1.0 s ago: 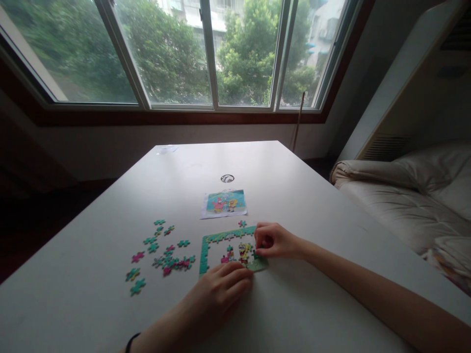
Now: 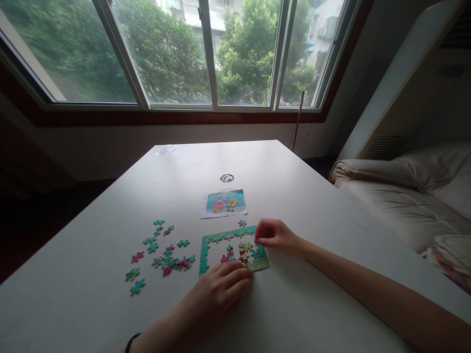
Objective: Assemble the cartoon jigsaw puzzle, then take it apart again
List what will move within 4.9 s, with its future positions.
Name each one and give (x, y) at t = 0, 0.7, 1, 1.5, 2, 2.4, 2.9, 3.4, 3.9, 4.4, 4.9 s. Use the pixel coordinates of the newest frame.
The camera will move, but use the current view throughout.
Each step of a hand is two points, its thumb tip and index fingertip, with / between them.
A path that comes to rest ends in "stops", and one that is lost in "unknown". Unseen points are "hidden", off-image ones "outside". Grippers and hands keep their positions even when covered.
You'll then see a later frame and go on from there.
left hand: (243, 290)/(254, 289) (242, 292)/(253, 290) (243, 291)/(254, 290) (244, 293)/(254, 292) (242, 293)/(253, 293) (244, 293)/(252, 294) (243, 294)/(251, 295) (239, 287)/(253, 274) (167, 236)/(182, 227) (166, 238)/(176, 235) (169, 233)/(176, 230)
right hand: (255, 242)/(259, 239) (256, 252)/(264, 245) (256, 253)/(264, 247) (255, 254)/(264, 247) (254, 256)/(261, 247) (253, 255)/(260, 248) (253, 254)/(261, 248) (254, 251)/(260, 248) (253, 247)/(259, 247) (255, 238)/(260, 241) (254, 242)/(260, 243)

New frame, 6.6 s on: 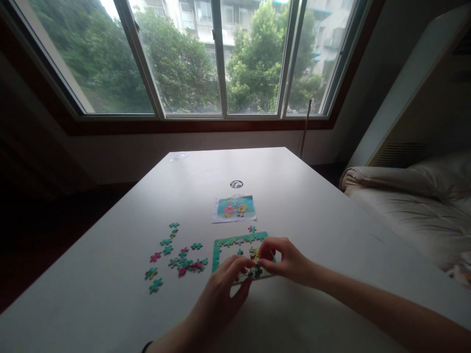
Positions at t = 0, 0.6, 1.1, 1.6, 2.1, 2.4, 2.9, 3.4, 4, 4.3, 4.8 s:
teal patterned jigsaw piece: (255, 261) (261, 251) (260, 249) (260, 253) (261, 251) (259, 250) (246, 256) (246, 257) (246, 261) stops
left hand: (248, 278)/(256, 269) (255, 296)/(265, 296) (253, 298)/(266, 295) (255, 297)/(265, 295) (258, 298)/(265, 293) (260, 311)/(270, 299) (260, 310)/(266, 301) (259, 308)/(265, 298) (259, 307)/(267, 297) (258, 307)/(266, 296) (254, 296)/(262, 285)
right hand: (260, 264)/(264, 265) (260, 253)/(265, 256) (261, 248)/(267, 256) (261, 255)/(264, 257) (260, 252)/(265, 254) (259, 250)/(265, 252) (246, 257)/(252, 258) (247, 259)/(251, 260) (250, 260)/(251, 260) (256, 236)/(255, 240) (257, 231)/(255, 236)

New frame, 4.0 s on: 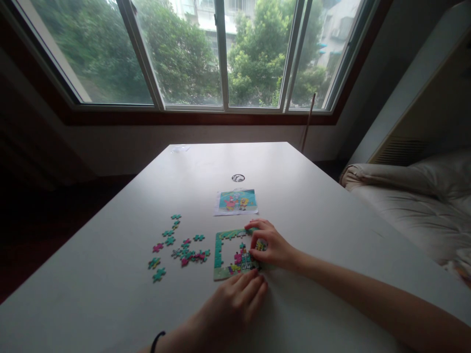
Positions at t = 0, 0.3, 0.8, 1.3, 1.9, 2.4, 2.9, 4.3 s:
teal and gray jigsaw piece: (177, 253) (177, 253) (177, 253) (177, 253) (177, 253) (177, 253) hidden (184, 240)
left hand: (263, 297)/(269, 288) (262, 297)/(269, 287) (257, 286)/(265, 276) (254, 283)/(263, 270) (254, 284)/(263, 269) (255, 285)/(264, 270) (190, 252)/(202, 249) (183, 243)/(180, 246)
right hand: (252, 252)/(253, 252) (259, 229)/(258, 232) (260, 224)/(258, 229) (257, 230)/(256, 232) (249, 252)/(248, 242) (250, 251)/(248, 240) (261, 222)/(259, 226) (260, 226)/(260, 228)

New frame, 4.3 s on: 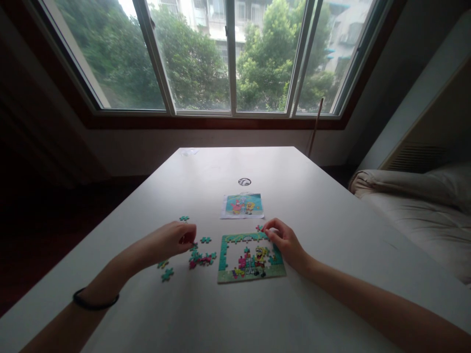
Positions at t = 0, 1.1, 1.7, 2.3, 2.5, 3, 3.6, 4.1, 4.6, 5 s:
teal and gray jigsaw piece: (192, 241) (251, 257) (247, 242) stops
left hand: (191, 244)/(188, 248) (250, 266)/(247, 281) (244, 274)/(248, 255) (245, 272)/(249, 256) (245, 272)/(249, 256) (245, 273)/(249, 257) (250, 272)/(255, 253) (250, 275)/(257, 253) (250, 274)/(259, 251) (252, 277)/(259, 251)
right hand: (266, 230)/(266, 232) (255, 253)/(259, 257) (247, 240)/(250, 240) (246, 242)/(250, 241) (247, 243)/(251, 241) (248, 230)/(246, 231) (250, 236)/(248, 234) (252, 239)/(250, 234) (251, 236)/(250, 235) (252, 224)/(250, 224)

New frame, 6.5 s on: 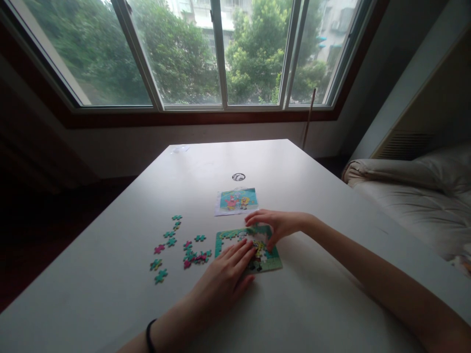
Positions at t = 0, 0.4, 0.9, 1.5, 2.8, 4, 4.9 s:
left hand: (251, 276)/(259, 250) (251, 276)/(260, 250) (260, 300)/(278, 286) (261, 301)/(274, 287) (264, 306)/(274, 293) stops
right hand: (272, 253)/(246, 228) (272, 250)/(248, 227) (270, 255)/(246, 227) (271, 252)/(248, 226) (274, 253)/(249, 229) (267, 225)/(256, 225) (271, 202)/(271, 209)

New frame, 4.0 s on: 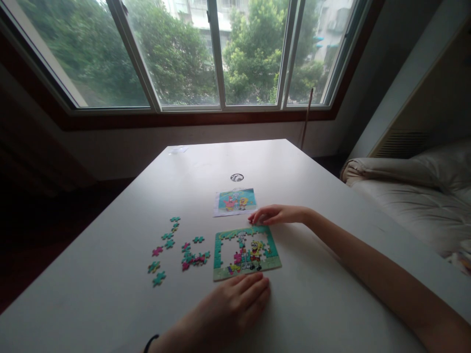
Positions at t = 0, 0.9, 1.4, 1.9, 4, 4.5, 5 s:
right hand: (265, 225)/(255, 226) (270, 202)/(269, 209) (271, 198)/(270, 202) stops

